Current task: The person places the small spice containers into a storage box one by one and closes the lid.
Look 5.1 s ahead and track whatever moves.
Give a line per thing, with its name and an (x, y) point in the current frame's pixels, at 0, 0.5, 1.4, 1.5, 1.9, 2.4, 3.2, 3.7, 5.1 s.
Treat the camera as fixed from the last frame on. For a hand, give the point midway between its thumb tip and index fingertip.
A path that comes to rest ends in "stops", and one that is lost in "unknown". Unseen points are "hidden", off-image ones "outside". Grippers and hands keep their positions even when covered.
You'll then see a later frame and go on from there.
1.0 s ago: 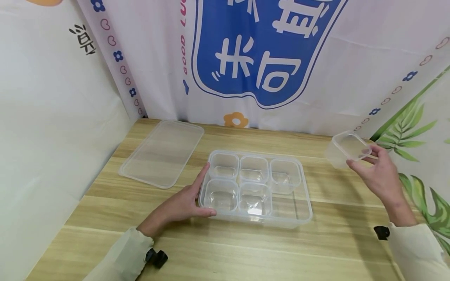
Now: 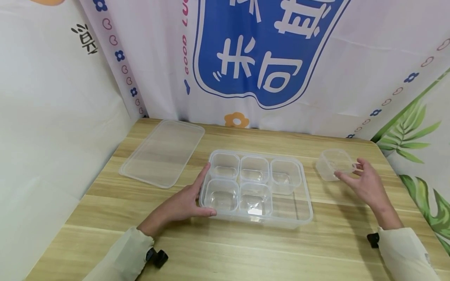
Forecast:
small clear plastic spice container: (335, 165) (334, 165) (337, 162) (337, 161) (335, 156) (325, 157) (310, 173) (299, 192) (291, 202)
right hand: (341, 164) (336, 163) (338, 160) (338, 159) (336, 154) (324, 157) (311, 172) (301, 191) (291, 201)

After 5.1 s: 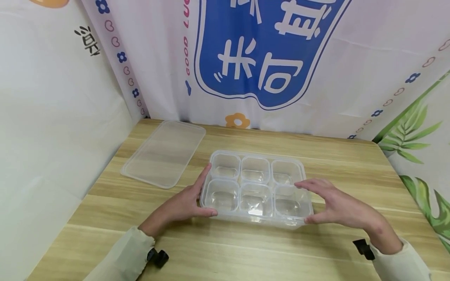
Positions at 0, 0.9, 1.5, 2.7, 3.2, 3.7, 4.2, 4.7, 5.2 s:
translucent rectangular box lid: (165, 154) (165, 154) (165, 154) (165, 154) (169, 154) (169, 155) (170, 155) (172, 153) (174, 148)
left hand: (207, 187) (206, 185) (198, 173) (151, 153) (145, 155) (145, 157) (144, 155) (138, 145) (134, 136)

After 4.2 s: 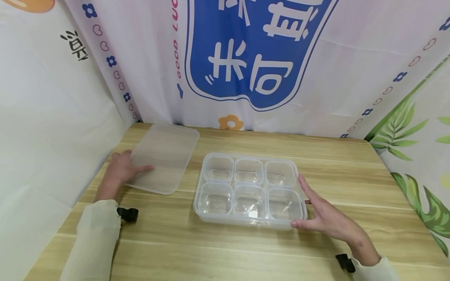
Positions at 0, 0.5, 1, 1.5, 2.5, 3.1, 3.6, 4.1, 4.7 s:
translucent rectangular box lid: (162, 158) (163, 157) (165, 152) (171, 138) (198, 131) (237, 146) (244, 161) (245, 167) (248, 178)
left hand: (136, 159) (129, 150) (125, 140) (134, 135) (164, 137) (194, 160) (205, 178) (210, 192) (213, 200)
right hand: (289, 197) (289, 197) (289, 197) (289, 198) (291, 170) (288, 154) (284, 158) (282, 163) (288, 174)

